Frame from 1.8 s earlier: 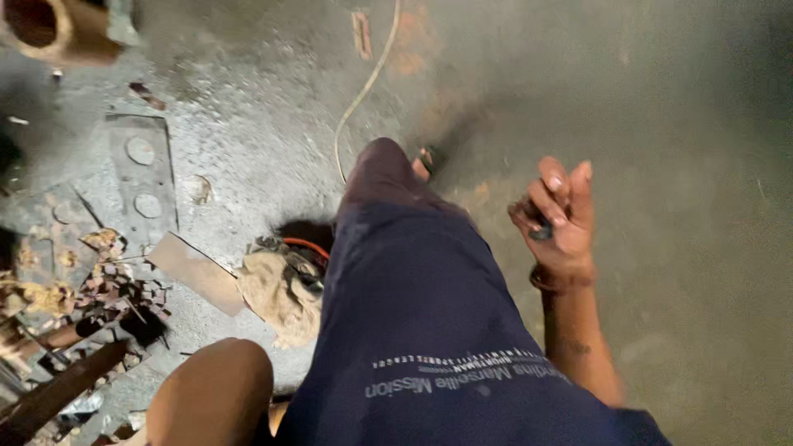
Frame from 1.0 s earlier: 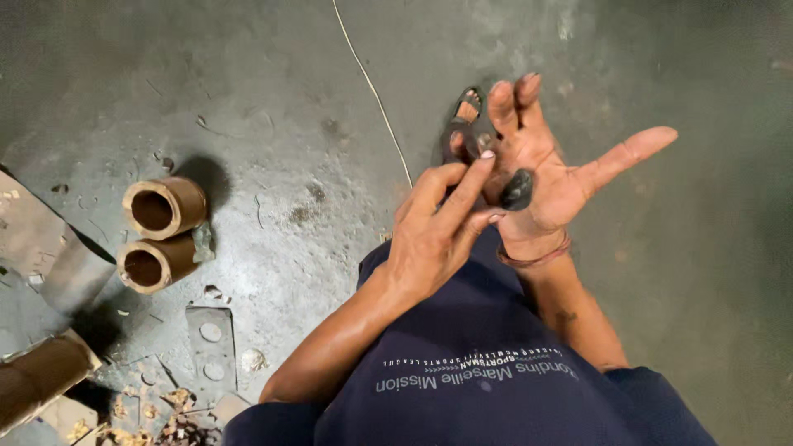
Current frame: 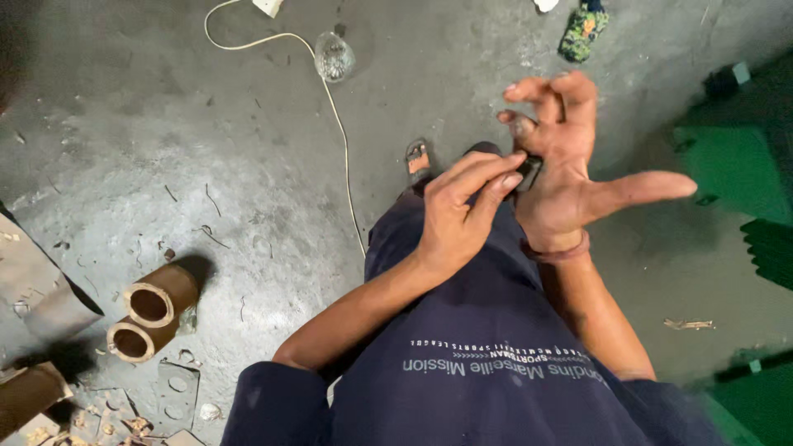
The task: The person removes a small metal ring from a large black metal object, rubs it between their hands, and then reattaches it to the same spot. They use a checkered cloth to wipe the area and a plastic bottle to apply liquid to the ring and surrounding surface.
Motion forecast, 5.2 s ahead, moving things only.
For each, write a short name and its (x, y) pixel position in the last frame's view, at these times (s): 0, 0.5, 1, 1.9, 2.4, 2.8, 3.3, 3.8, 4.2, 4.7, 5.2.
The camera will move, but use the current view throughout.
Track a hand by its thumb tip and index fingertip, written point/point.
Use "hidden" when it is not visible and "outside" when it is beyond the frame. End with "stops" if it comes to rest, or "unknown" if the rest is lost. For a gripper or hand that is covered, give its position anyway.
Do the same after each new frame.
small dark gray putty lump: (528, 171) outside outside outside outside outside outside outside outside outside hidden
left hand: (513, 179)/(514, 158) outside outside outside outside outside outside outside outside outside outside
right hand: (671, 204)/(544, 105) outside outside outside outside outside outside outside outside outside outside

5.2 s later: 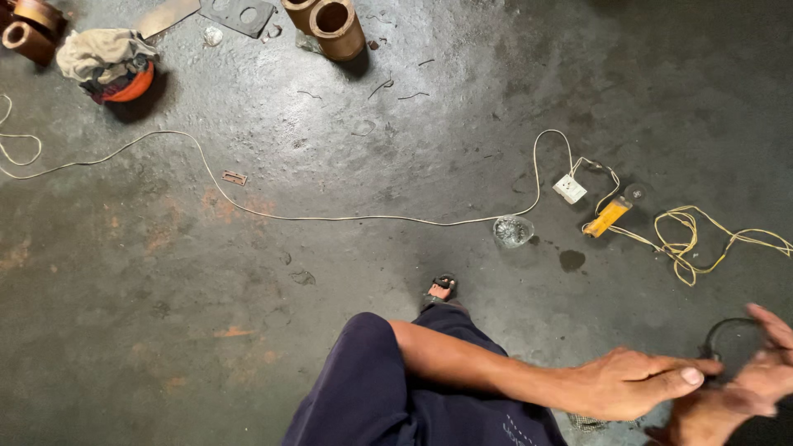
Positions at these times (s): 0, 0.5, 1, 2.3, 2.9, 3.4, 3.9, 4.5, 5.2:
small dark gray putty lump: hidden hidden hidden hidden hidden (666, 347) (663, 350) (653, 345) (642, 339)
left hand: (692, 371)/(707, 364) (651, 285)/(734, 341) (665, 269)/(769, 310) (677, 240)/(763, 240) (676, 251)/(751, 245) (639, 283)/(700, 255) (638, 264)/(692, 244) (626, 266)/(694, 245) (646, 264)/(705, 236)
right hand: (740, 393)/(759, 336) outside (747, 324)/outside (760, 313)/outside (750, 325)/(782, 256) (716, 441)/(725, 312) (683, 310)/(742, 285) (662, 313)/(721, 289) (735, 379)/(732, 292)

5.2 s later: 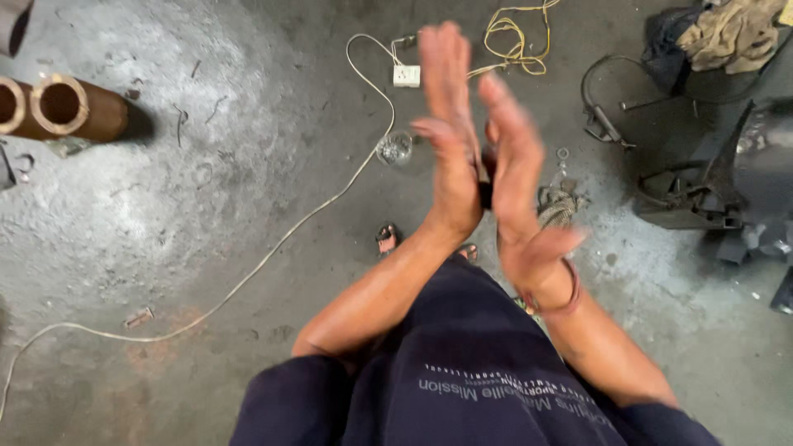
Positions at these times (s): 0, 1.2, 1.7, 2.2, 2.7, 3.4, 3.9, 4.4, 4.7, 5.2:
small dark gray putty lump: (486, 195) (521, 130) (522, 141) (521, 131) (521, 140) (489, 192) (503, 227) (590, 181) (630, 160) (684, 132)
left hand: (425, 133)/(460, 55) (427, 86)/(489, 29) (426, 93)/(491, 34) (446, 96)/(498, 44) (425, 100)/(472, 36) (412, 155)/(445, 76) (441, 147)/(488, 98) (519, 138)/(576, 132) (569, 136)/(591, 137) (681, 130)/(691, 129)
right hand: (563, 170)/(517, 86) (512, 99)/(512, 88) (509, 105)/(505, 85) (512, 95)/(502, 68) (550, 128)/(533, 75) (479, 160)/(491, 88) (546, 247)/(535, 163) (508, 182)/(562, 141) (582, 157)/(625, 120) outside/(780, 120)

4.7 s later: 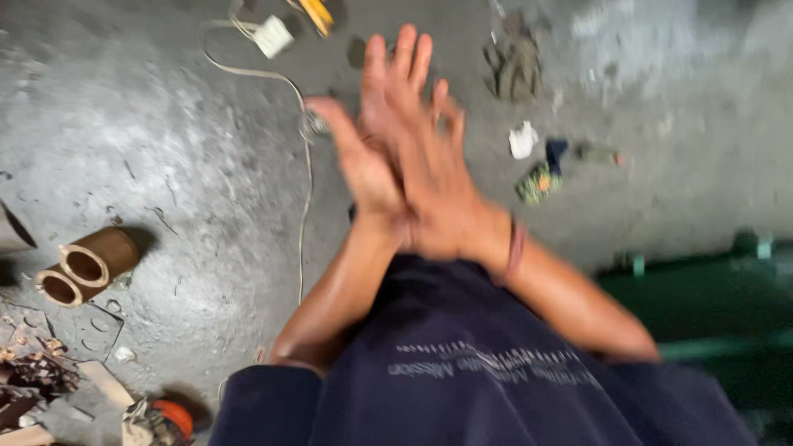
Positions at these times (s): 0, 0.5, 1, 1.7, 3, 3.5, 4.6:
small dark gray putty lump: (438, 103) outside hidden hidden hidden hidden hidden
left hand: (356, 122)/(405, 69) outside outside outside outside outside/(614, 8) outside/(604, 29)
right hand: (375, 151)/(397, 61) outside outside outside outside outside outside

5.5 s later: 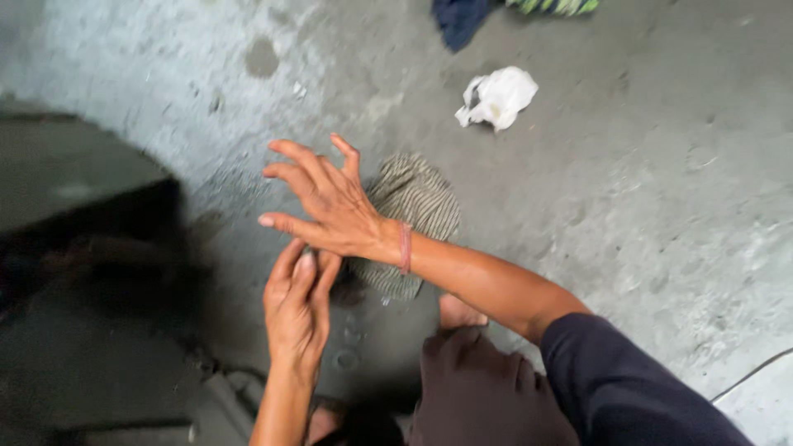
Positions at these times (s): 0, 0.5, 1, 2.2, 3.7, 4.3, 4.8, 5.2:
greenish plastic bottle with red cap: hidden outside outside (309, 89) (49, 351) stops
left hand: (303, 262)/(308, 238) (311, 270)/(317, 256) (273, 276)/(288, 265) (244, 274)/(259, 260) (241, 316)/(256, 299) stops
right hand: (282, 220)/(283, 170) outside outside (316, 63)/(313, 21) outside outside outside outside

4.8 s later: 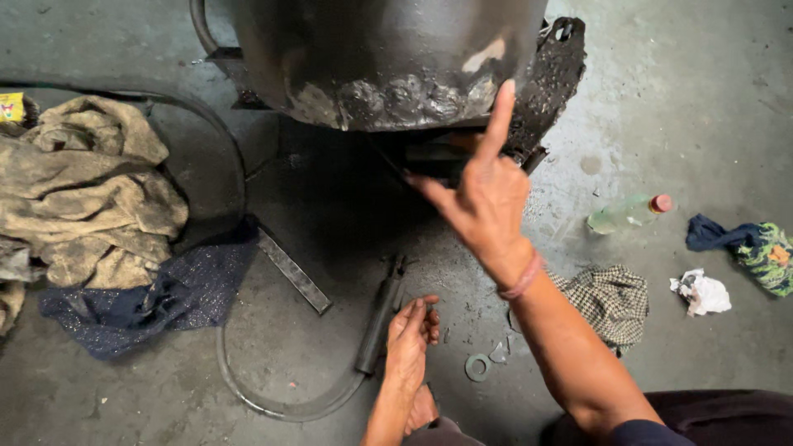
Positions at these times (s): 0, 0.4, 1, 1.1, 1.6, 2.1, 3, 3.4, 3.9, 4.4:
right hand: (412, 185)/(516, 102) (408, 185)/(514, 100) (393, 189)/(495, 92) (407, 184)/(492, 82) (405, 191)/(476, 110) (399, 168)/(497, 90) (401, 176)/(500, 102) (387, 184)/(482, 109) (397, 169)/(481, 75) (394, 175)/(493, 100)

